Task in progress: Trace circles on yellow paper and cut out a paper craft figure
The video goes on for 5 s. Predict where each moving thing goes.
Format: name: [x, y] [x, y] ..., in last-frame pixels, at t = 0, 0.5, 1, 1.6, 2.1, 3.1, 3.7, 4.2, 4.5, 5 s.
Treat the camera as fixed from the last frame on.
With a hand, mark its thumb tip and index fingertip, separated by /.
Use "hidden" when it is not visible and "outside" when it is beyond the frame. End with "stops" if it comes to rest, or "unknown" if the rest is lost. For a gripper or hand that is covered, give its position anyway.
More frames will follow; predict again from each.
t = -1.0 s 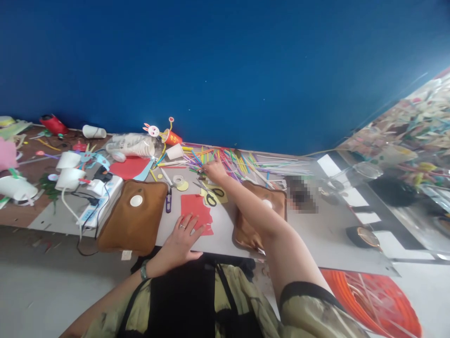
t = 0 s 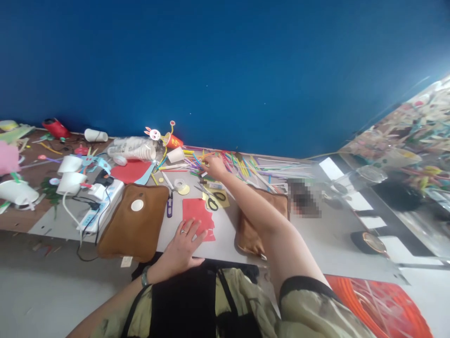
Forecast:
yellow marker with white cap: hidden hidden [187, 152] [187, 152] hidden hidden [190, 154] [203, 184] [203, 194] [203, 199]
left hand: [202, 258]/[206, 232] [207, 260]/[206, 231] [206, 260]/[204, 230] [208, 261]/[204, 231] [208, 261]/[203, 230] [209, 262]/[205, 231] [204, 260]/[205, 231] [204, 259]/[205, 231] [208, 256]/[203, 230] [200, 222]/[197, 207]
right hand: [202, 164]/[202, 163] [187, 152]/[187, 152] [191, 156]/[192, 155] [189, 154]/[190, 152] [188, 155]/[189, 149] unknown

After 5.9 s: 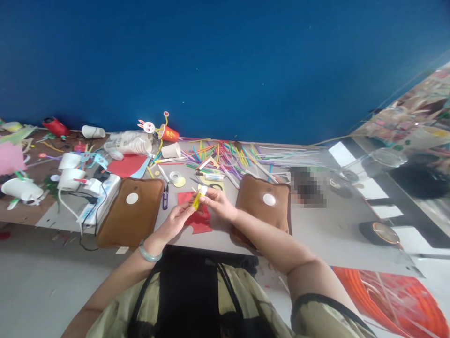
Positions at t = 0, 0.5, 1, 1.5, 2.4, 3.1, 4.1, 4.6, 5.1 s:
yellow marker with white cap: [199, 197] [198, 196] [197, 198] [197, 199] [196, 201] [197, 191] [192, 207] [201, 218] [198, 223]
left hand: [195, 206]/[203, 208] [195, 206]/[196, 197] [193, 198]/[198, 206] [192, 199]/[197, 206] [193, 201]/[196, 205] [192, 242]/[196, 229] [193, 244]/[195, 228] [194, 244]/[191, 227] [193, 242]/[190, 225]
right hand: [200, 198]/[196, 201] [200, 197]/[194, 198] [200, 198]/[193, 200] [198, 201]/[193, 201] [197, 204]/[193, 204] [196, 194]/[197, 193] [190, 211]/[191, 209] [199, 223]/[197, 220] [195, 227]/[195, 224]

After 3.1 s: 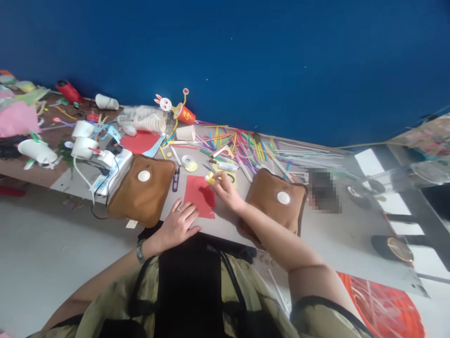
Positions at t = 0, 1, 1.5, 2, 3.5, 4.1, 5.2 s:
yellow marker with white cap: [210, 178] [203, 193] [211, 205] [207, 209] [235, 203] [206, 208] [210, 206]
right hand: [210, 181]/[210, 180] [201, 197]/[202, 195] [208, 210]/[207, 206] [204, 213]/[203, 210] [230, 204]/[231, 203] [203, 212]/[205, 211] [207, 210]/[208, 208]

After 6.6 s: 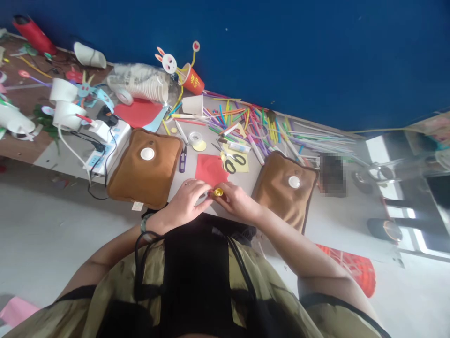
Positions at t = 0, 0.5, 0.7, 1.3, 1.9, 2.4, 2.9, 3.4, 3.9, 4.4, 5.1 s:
yellow marker with white cap: [218, 192] [219, 191] [219, 191] [218, 191] [217, 191] [216, 192] [252, 185] [242, 199] [228, 193] [225, 194] [219, 194]
left hand: [212, 199]/[212, 192] [220, 193]/[214, 195] [221, 192]/[214, 195] [221, 193]/[218, 195] [205, 198]/[211, 190] stops
right hand: [213, 195]/[215, 196] [214, 195]/[218, 197] [214, 195]/[219, 197] [213, 196]/[219, 196] [212, 196]/[216, 196] [213, 195]/[216, 196] [246, 184]/[245, 185] [235, 201]/[234, 197] [223, 195]/[224, 192] [222, 195]/[222, 194] [220, 194]/[222, 200]

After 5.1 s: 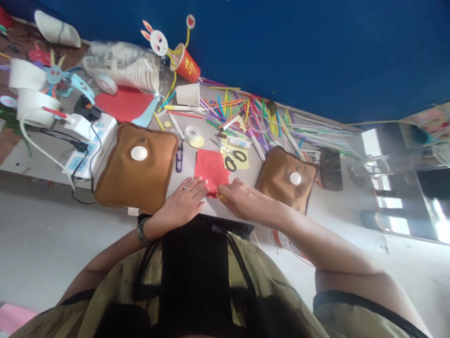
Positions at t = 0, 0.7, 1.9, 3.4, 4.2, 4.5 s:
yellow marker with white cap: [221, 195] [220, 196] [232, 227] [233, 223] [231, 198] [227, 196]
right hand: [221, 196]/[224, 201] [221, 195]/[219, 199] [229, 229]/[234, 226] [230, 225]/[232, 221] [226, 199]/[226, 195] [222, 198]/[223, 196]

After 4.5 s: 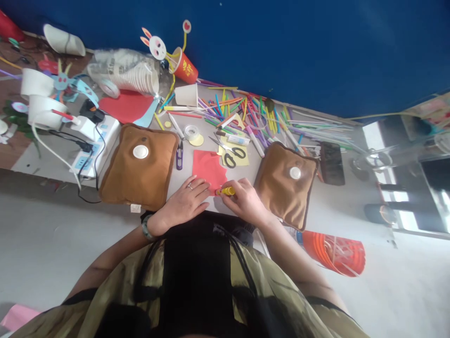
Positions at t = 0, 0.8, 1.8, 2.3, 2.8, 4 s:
left hand: [208, 202]/[213, 193] [228, 195]/[224, 189] unknown
right hand: [222, 193]/[222, 191] [219, 193]/[226, 196] [187, 183]/[191, 143] [190, 182]/[200, 136] [198, 178]/[201, 142] [219, 189]/[221, 188]

